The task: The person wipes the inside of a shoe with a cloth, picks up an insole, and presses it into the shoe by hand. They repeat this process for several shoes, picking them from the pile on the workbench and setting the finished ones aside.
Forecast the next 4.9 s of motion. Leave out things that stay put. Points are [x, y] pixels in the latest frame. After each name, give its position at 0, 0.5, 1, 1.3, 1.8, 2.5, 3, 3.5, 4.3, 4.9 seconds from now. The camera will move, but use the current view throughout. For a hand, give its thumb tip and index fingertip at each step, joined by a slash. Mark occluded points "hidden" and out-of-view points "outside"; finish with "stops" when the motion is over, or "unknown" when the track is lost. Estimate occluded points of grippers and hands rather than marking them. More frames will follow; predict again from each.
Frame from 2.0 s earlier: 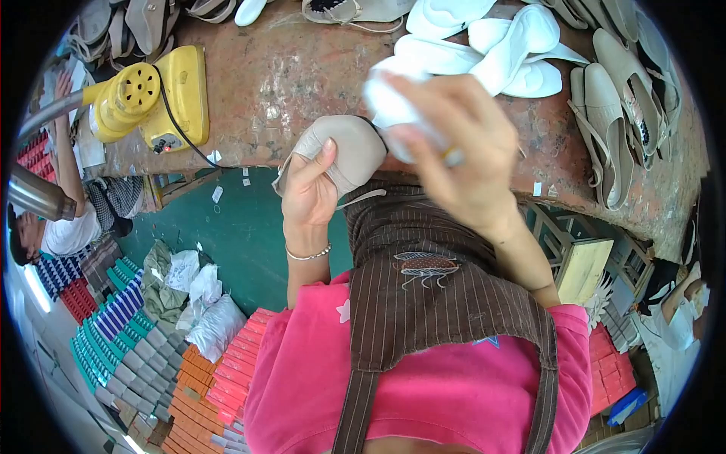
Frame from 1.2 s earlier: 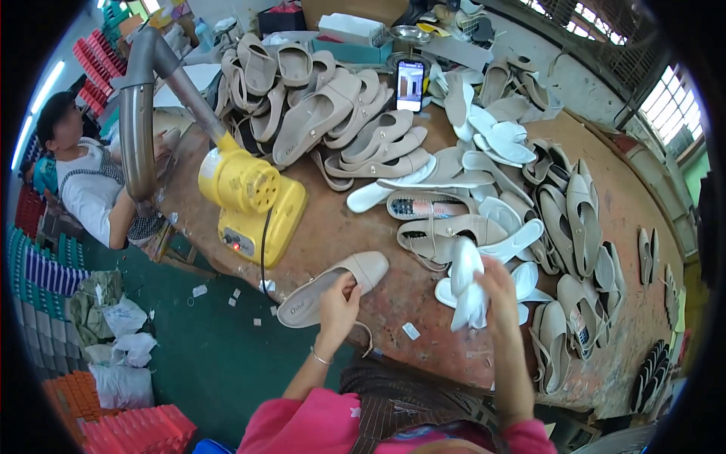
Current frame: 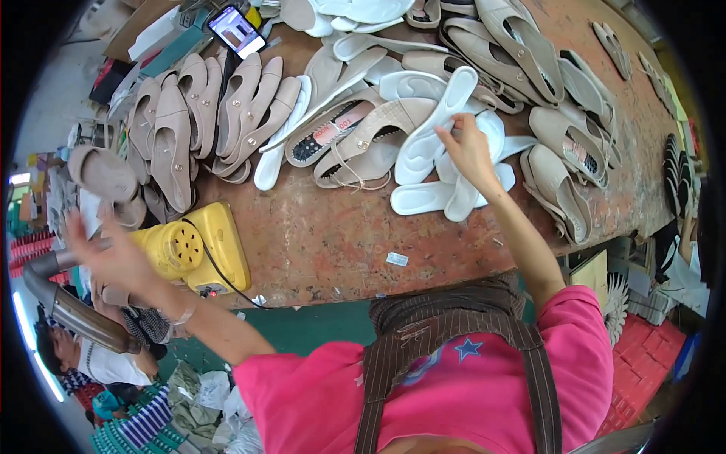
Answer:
nested pair of beige shoes: [556, 193] [556, 193] [556, 193] [552, 191] [470, 232] hidden hidden hidden hidden hidden
beige slingback shoe: [569, 145] [569, 145] [569, 145] [569, 145] [569, 145] [553, 181] [450, 242] [453, 245] [449, 246] [482, 232]
beige slingback shoe: [374, 142] [385, 132] [384, 136] [375, 146] stops
white and beige insole: [437, 125] [471, 187] [565, 226] [599, 214] [608, 205] [579, 228] [563, 233] [469, 243] [460, 244] [482, 234]
left hand: [98, 205]/[75, 210] [338, 146]/[343, 124] [401, 149]/[397, 115] [568, 233]/[540, 214] [444, 260]/[434, 235] [367, 185]/[362, 149] [438, 265]/[436, 249] [405, 271]/[384, 259] [394, 250]/[388, 248] [441, 271]/[434, 277]
right hand: [439, 131]/[453, 120] [469, 203]/[459, 174] [554, 224]/[534, 199] [583, 227]/[586, 216] [588, 208]/[592, 196] [582, 207]/[583, 196] [555, 227]/[558, 189] [454, 265]/[446, 256] [432, 268]/[419, 261] [490, 196]/[498, 180]

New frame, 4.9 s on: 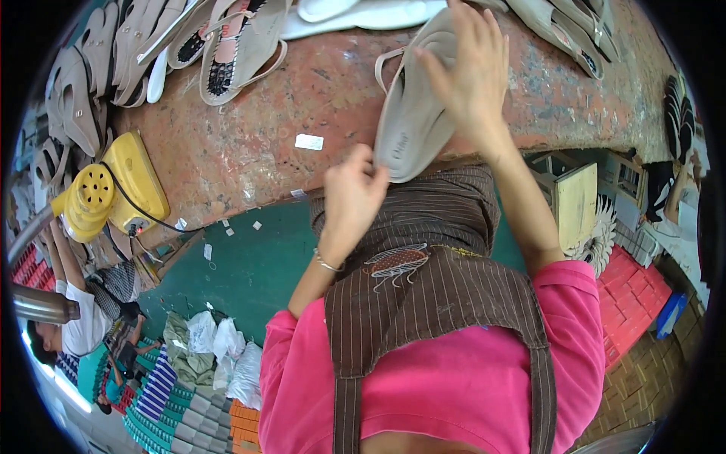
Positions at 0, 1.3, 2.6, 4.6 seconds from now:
beige slingback shoe: [420, 100] [427, 78] [173, 179] [173, 179]
beige slingback shoe: [240, 48] [240, 48] [276, 44] [340, 134]
white and beige insole: [420, 102] [426, 91] [177, 190] [177, 190]
white and beige insole: hidden outside [495, 45] [364, 128]
left hand: [377, 161]/[368, 169] [431, 186]/[431, 149] [208, 98]/[220, 81] [325, 197]/[314, 189]
right hand: [427, 52]/[436, 30] [414, 86]/[421, 68] [508, 20]/outside [332, 152]/[316, 142]

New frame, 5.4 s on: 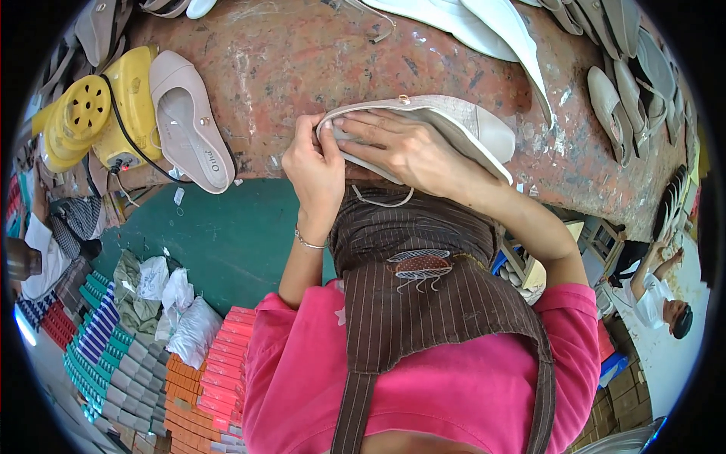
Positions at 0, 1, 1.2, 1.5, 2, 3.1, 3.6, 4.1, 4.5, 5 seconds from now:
beige slingback shoe: [414, 136] [441, 93] [442, 90] [445, 92] [444, 89] [276, 66] [227, 139] [218, 145] stops
beige slingback shoe: outside outside outside outside outside outside outside [440, 67] [430, 137] [418, 138]
white and beige insole: [429, 138] [437, 148] [437, 125] [453, 112] [443, 127] hidden hidden hidden hidden [217, 163]
white and beige insole: [513, 43] [513, 43] [513, 43] [513, 43] [513, 43] [512, 27] [623, 128] [576, 186] [530, 126] [430, 149]
left hand: [325, 125]/[323, 121] [435, 203]/[440, 166] [437, 202]/[438, 162] [433, 201]/[439, 165] [433, 196]/[440, 158] [287, 172]/[269, 172] [223, 35]/[214, 11] [348, 112]/[375, 99] [347, 157]/[332, 130] [347, 143]/[327, 116]
right hand: [375, 160]/[356, 138] [440, 174]/[436, 136] [442, 134]/[438, 91] [425, 137]/[431, 91] [433, 105]/[440, 70] [509, 47]/[505, 32] [625, 155]/[629, 110] [590, 179]/[590, 141] [531, 158]/[561, 111] [402, 157]/[389, 140]

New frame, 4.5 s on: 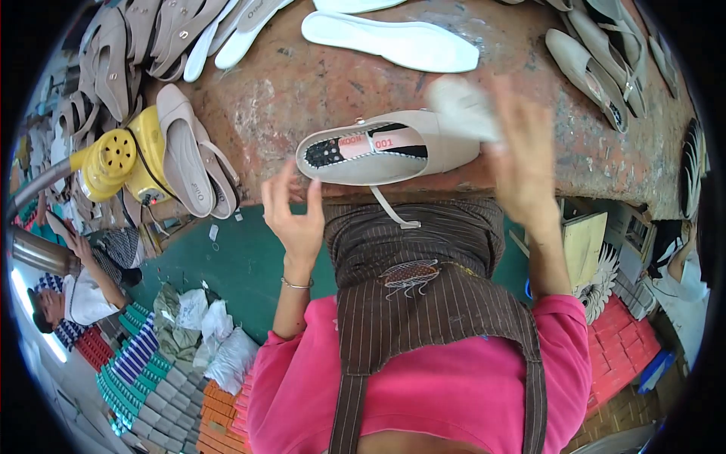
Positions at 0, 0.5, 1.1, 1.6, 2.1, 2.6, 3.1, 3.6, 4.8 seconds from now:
beige slingback shoe: [386, 149] [380, 153] [385, 155] [393, 136] [420, 106] [426, 108] [422, 109] [228, 95] [189, 174]
beige slingback shoe: outside outside outside outside outside outside outside outside [370, 126]
white and beige insole: [465, 110] [394, 161] [397, 156] [402, 134] [421, 144] [423, 134] [419, 129] hidden hidden
white and beige insole: [391, 41] [391, 41] [391, 41] [391, 41] [391, 41] [391, 41] [391, 41] [377, 26] [562, 126]
left hand: [321, 180]/[302, 159] [323, 169]/[305, 148] [315, 154]/[311, 153] [321, 161]/[320, 167] [428, 213]/[426, 175] [426, 209]/[423, 170] [432, 207]/[425, 171] [237, 192]/[223, 194] [307, 163]/[295, 165]
right hand: [487, 145]/[497, 83] [368, 173]/[352, 159] [358, 175]/[339, 160] [402, 140]/[385, 118] [424, 163]/[412, 124] [407, 118]/[414, 75] [405, 110]/[411, 90] [411, 26]/[405, 2] [581, 117]/[547, 97]

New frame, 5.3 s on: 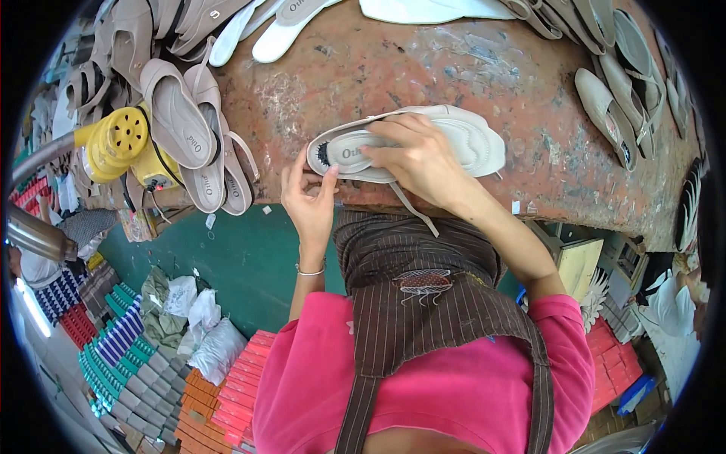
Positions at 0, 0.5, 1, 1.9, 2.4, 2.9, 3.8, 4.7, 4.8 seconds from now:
beige slingback shoe: [403, 142] [399, 147] [403, 129] [430, 110] [427, 108] [407, 90] [144, 86] stops
beige slingback shoe: hidden hidden hidden hidden hidden outside outside [393, 25] [405, 31]
white and beige insole: [414, 148] [403, 149] [408, 128] [426, 116] [425, 125] [408, 102] hidden hidden hidden
white and beige insole: [433, 9] [433, 9] [433, 9] [433, 9] [433, 9] [433, 9] [619, 188] [545, 164] [515, 134]
left hand: [333, 167]/[309, 146] [329, 149]/[322, 142] [332, 155]/[331, 162] [435, 216]/[433, 174] [432, 209]/[431, 171] [411, 162]/[399, 155] [534, 12]/outside [389, 40]/[385, 33] [389, 43]/[392, 36]
right hand: [385, 165]/[372, 150] [365, 168]/[346, 150] [405, 145]/[388, 123] [427, 121]/[432, 90] [415, 114]/[425, 89] [460, 55]/[452, 39] [607, 213]/[624, 177] [571, 151]/[540, 118] [529, 107]/[497, 90]

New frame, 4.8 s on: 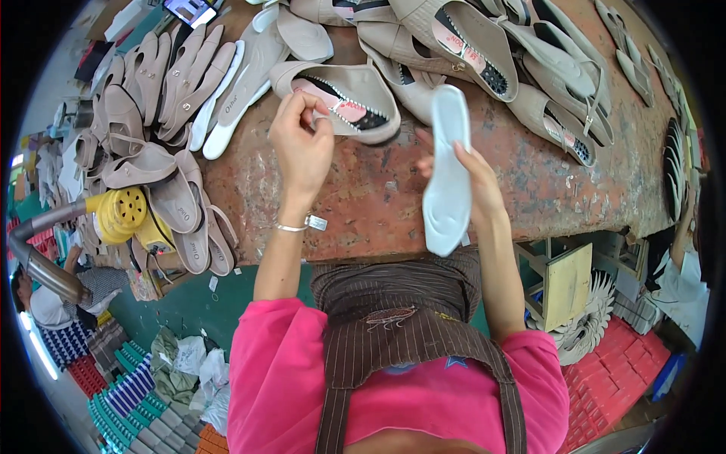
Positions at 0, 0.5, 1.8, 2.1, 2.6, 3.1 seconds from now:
beige slingback shoe: [336, 100] [321, 173] [373, 205] [375, 206] [379, 177] [420, 160]
white and beige insole: [448, 170] [470, 136] [371, 207] [372, 209] [376, 181] [411, 211]
left hand: [317, 117]/[316, 111] [288, 191]/[296, 182] [318, 204]/[307, 202] [306, 198]/[305, 202] [319, 201]/[318, 211] [416, 250]/[417, 224]
right hand: [456, 141]/[429, 132] [491, 94]/[451, 96] [348, 221]/[338, 210] [348, 223]/[329, 209] [386, 192]/[375, 175] [414, 230]/[405, 207]

